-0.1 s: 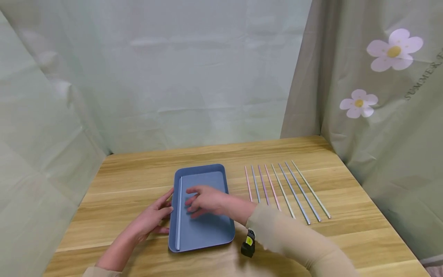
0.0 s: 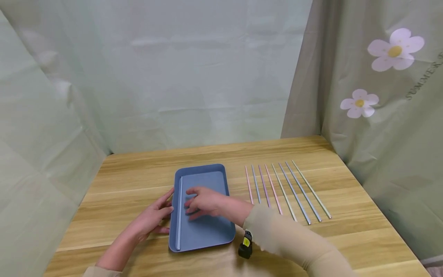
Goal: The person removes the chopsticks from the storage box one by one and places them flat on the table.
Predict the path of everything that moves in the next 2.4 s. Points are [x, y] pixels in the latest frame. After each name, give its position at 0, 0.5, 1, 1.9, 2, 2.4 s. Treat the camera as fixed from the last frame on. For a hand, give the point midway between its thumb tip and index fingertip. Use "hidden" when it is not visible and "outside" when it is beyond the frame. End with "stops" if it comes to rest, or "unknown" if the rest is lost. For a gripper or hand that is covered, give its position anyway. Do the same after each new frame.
light blue chopstick: [180, 212] [180, 212] [178, 210] [193, 200] [196, 197] [218, 187]
right hand: [179, 202] [177, 205] [171, 206] [183, 193] [187, 191] [210, 182]

